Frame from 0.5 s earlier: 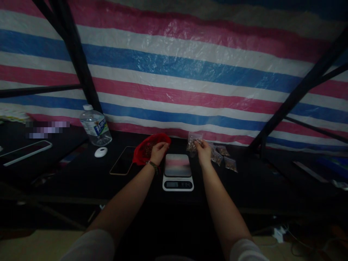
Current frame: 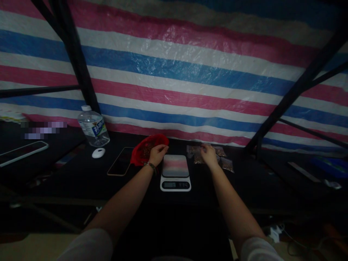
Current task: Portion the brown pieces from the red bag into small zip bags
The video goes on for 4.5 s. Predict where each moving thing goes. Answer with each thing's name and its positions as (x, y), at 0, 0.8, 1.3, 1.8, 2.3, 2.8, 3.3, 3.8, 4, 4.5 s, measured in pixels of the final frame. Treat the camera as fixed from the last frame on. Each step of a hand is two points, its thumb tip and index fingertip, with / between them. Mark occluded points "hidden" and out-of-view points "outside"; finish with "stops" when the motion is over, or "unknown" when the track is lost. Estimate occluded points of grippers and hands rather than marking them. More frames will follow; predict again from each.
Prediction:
small clear zip bag: (199, 153) (206, 151) stops
small empty clear zip bag: hidden (189, 150) (177, 161) stops
left hand: (167, 147)/(168, 148) (167, 147)/(167, 148) (167, 147)/(167, 149) (166, 146)/(166, 152) (165, 145)/(166, 151) (165, 146)/(167, 151) (165, 145)/(166, 151) (162, 145)/(162, 151) (165, 146)/(166, 149) (179, 161)/(179, 159)
right hand: (200, 149)/(200, 145) (186, 152)/(188, 143) (187, 151)/(186, 146) (194, 149)/(193, 154) (190, 156)/(190, 153) (189, 158)/(189, 153) (189, 156)/(189, 153) stops

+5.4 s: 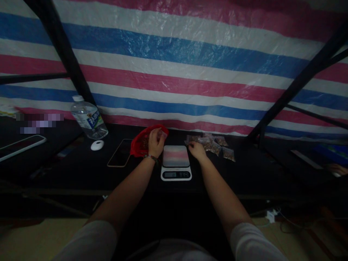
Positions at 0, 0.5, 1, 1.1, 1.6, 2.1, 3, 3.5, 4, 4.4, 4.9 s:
small empty clear zip bag: (162, 135) (169, 142) (175, 153) (175, 153) (175, 153) (175, 153) (175, 153) (175, 153) (175, 153) (175, 153) hidden
small clear zip bag: hidden hidden hidden (193, 140) (179, 140) (168, 132) (171, 155) (174, 172) (169, 173) (164, 175) (173, 160)
left hand: (162, 135)/(162, 129) (173, 145)/(172, 137) (174, 145)/(176, 138) (171, 141)/(174, 137) (174, 143)/(174, 135) (167, 136)/(166, 135) (173, 157)/(173, 162) (175, 176)/(172, 182) (163, 173)/(162, 180) (155, 160)/(158, 167) (143, 157)/(149, 157)
right hand: (189, 145)/(188, 144) (189, 145)/(188, 145) (190, 147)/(189, 141) (192, 144)/(190, 139) (188, 140)/(183, 137) (186, 141)/(182, 137) (175, 160)/(169, 154) (175, 174)/(173, 178) (182, 174)/(179, 177) (170, 183)/(168, 177) (176, 173)/(177, 159)

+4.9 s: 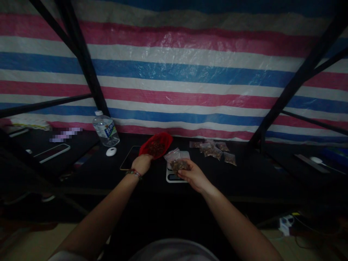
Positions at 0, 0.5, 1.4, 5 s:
red plastic bag of brown pieces: (156, 146) (151, 160) stops
small clear zip bag: (177, 162) (155, 160) (155, 152) (206, 157)
left hand: (151, 161)/(156, 161) (151, 173)/(153, 173) (158, 180)/(161, 172) (167, 162)/(157, 158)
right hand: (179, 172)/(180, 161) (165, 159)/(162, 156) (163, 148)/(159, 146) (210, 161)/(212, 159)

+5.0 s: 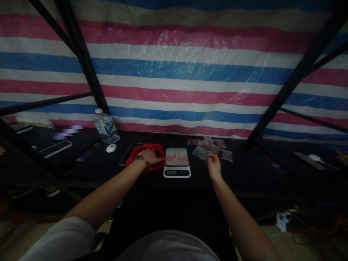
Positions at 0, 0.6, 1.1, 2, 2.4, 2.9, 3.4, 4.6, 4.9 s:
small clear zip bag: (206, 144) (206, 144) (203, 143) (170, 169) (169, 173) (172, 175) stops
left hand: (165, 158)/(155, 155) (164, 162)/(166, 163) (161, 169)/(163, 167) (170, 168)/(169, 170) (173, 173)/(172, 176) (173, 172)/(172, 175) (172, 173)/(172, 176) (176, 184)/(173, 183) (175, 183)/(174, 180)
right hand: (207, 158)/(209, 156) (210, 153)/(214, 149) (207, 145)/(207, 141) (174, 169)/(174, 164) (169, 177)/(165, 171) (171, 174)/(168, 173) (169, 178)/(171, 173) (172, 179)/(174, 180) (170, 178)/(173, 179)

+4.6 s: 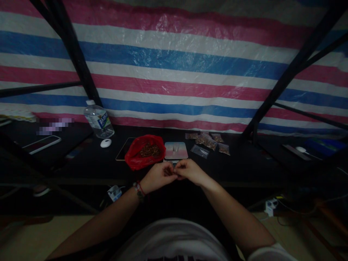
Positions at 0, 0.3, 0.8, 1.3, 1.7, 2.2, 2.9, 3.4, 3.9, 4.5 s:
small clear zip bag: (175, 170) (174, 169) (172, 171) (167, 162) (165, 153) (150, 147) (149, 146) (162, 152) hidden hidden
left hand: (177, 177)/(174, 175) (176, 175)/(175, 173) (169, 170)/(168, 175) (159, 162)/(159, 168) (154, 151)/(154, 153) (143, 153)/(145, 150) (154, 162)/(152, 166) (161, 158)/(160, 162) (164, 160)/(165, 164) (162, 158)/(163, 162)
right hand: (173, 172)/(175, 172) (171, 171)/(174, 171) (173, 170)/(176, 175) (178, 161)/(177, 151) (170, 160)/(173, 156) (154, 143)/(151, 144) (155, 139)/(152, 139) (169, 149)/(170, 146) unknown

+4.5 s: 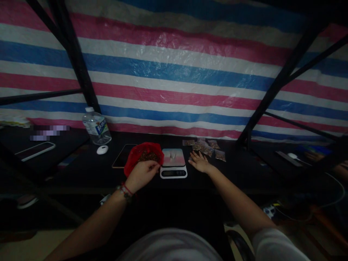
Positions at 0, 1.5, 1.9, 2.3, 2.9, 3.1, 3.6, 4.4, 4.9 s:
small clear zip bag: (202, 145) (169, 164) (167, 173) (168, 177) (170, 178) (169, 176) (156, 162) (150, 150) (158, 149)
left hand: (160, 165)/(161, 169) (165, 167)/(162, 171) (170, 174)/(169, 178) (171, 175)/(169, 183) (167, 183)/(165, 190) (162, 177)/(162, 184) (146, 160)/(147, 167) (146, 164)/(148, 163) (153, 163)/(153, 160)

